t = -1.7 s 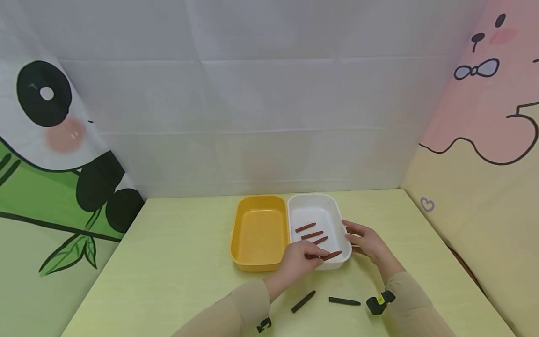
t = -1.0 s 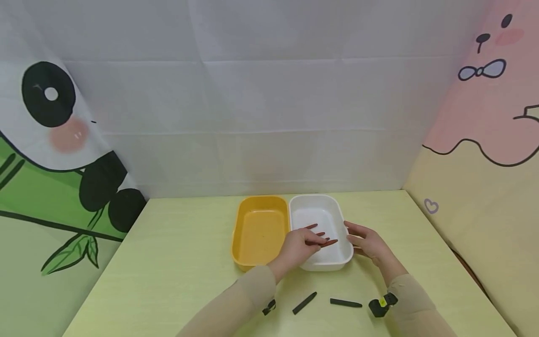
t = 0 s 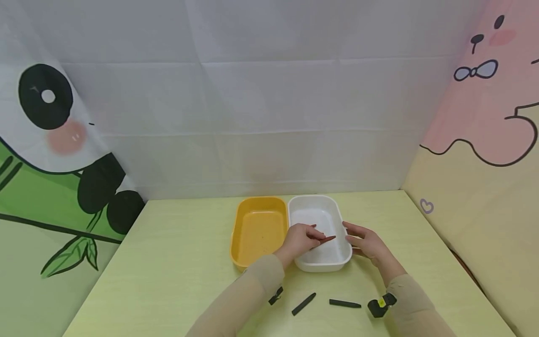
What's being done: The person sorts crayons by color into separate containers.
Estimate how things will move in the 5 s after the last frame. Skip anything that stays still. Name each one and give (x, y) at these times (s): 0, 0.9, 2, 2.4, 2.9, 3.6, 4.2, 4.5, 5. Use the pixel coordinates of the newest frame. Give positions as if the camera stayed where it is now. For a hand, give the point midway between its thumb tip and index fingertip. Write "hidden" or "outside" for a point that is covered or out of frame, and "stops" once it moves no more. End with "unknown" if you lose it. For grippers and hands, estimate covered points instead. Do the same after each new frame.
red-brown crayon: (325, 240) (320, 258) stops
left hand: (315, 240) (314, 237) (291, 252) (272, 250) (242, 239) (222, 229) (226, 224) (230, 224) (230, 226)
right hand: (336, 230) (335, 230) (337, 228) (339, 227) (341, 236) (343, 259) (335, 288) (332, 294) (332, 295)

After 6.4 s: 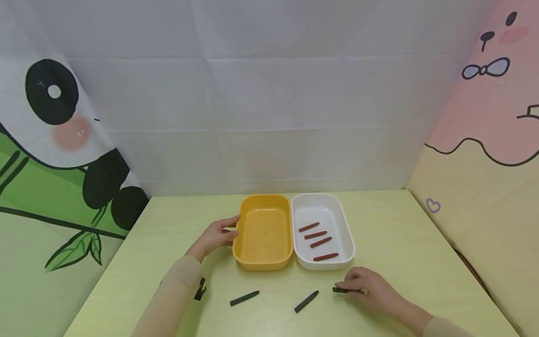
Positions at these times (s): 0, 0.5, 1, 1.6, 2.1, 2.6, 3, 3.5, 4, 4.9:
black crayon: (348, 291) (344, 266) (323, 252) (303, 240) (289, 234) (277, 224) (269, 220) (267, 221) (265, 223) (264, 236)
right hand: (333, 289) (330, 264) (311, 250) (290, 238) (277, 233) (266, 224) (259, 219) (255, 220) (254, 218) (266, 228)

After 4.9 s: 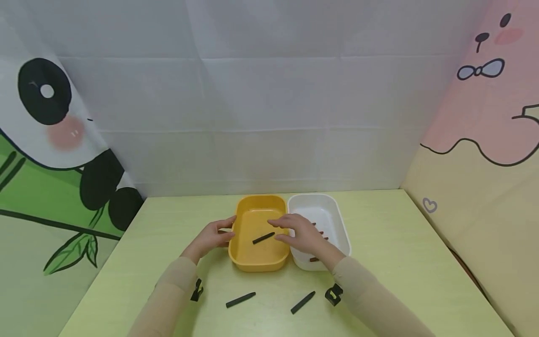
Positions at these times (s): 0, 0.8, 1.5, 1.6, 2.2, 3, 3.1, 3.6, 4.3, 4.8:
black crayon: (302, 302) (302, 302) (302, 302) (302, 302) (302, 302) (294, 300) (292, 296) (285, 281) (276, 250) (265, 239)
right hand: (264, 229) (290, 255) (285, 287) (285, 289) (286, 297) (282, 300) (281, 298) (275, 282) (266, 251) (255, 239)

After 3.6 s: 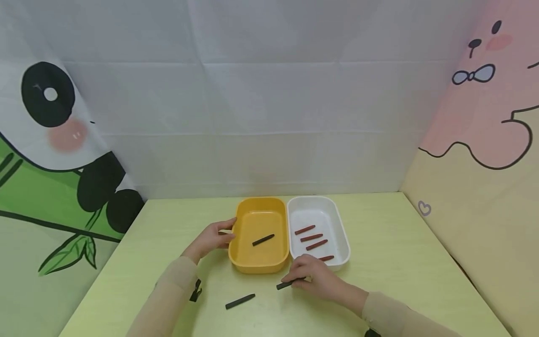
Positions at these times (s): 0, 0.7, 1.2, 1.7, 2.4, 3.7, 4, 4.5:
black crayon: (291, 282) (281, 251) (270, 240) (267, 235) (271, 227) (276, 242) stops
right hand: (280, 283) (271, 252) (260, 241) (256, 235) (260, 228) (253, 236) (249, 243) (241, 267)

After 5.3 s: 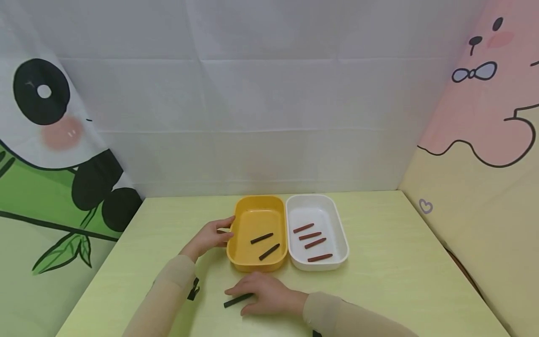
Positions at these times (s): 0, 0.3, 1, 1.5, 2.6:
black crayon: (238, 300) (238, 300) (238, 299) (241, 300) (262, 242)
right hand: (226, 301) (224, 302) (226, 301) (230, 300) (251, 243)

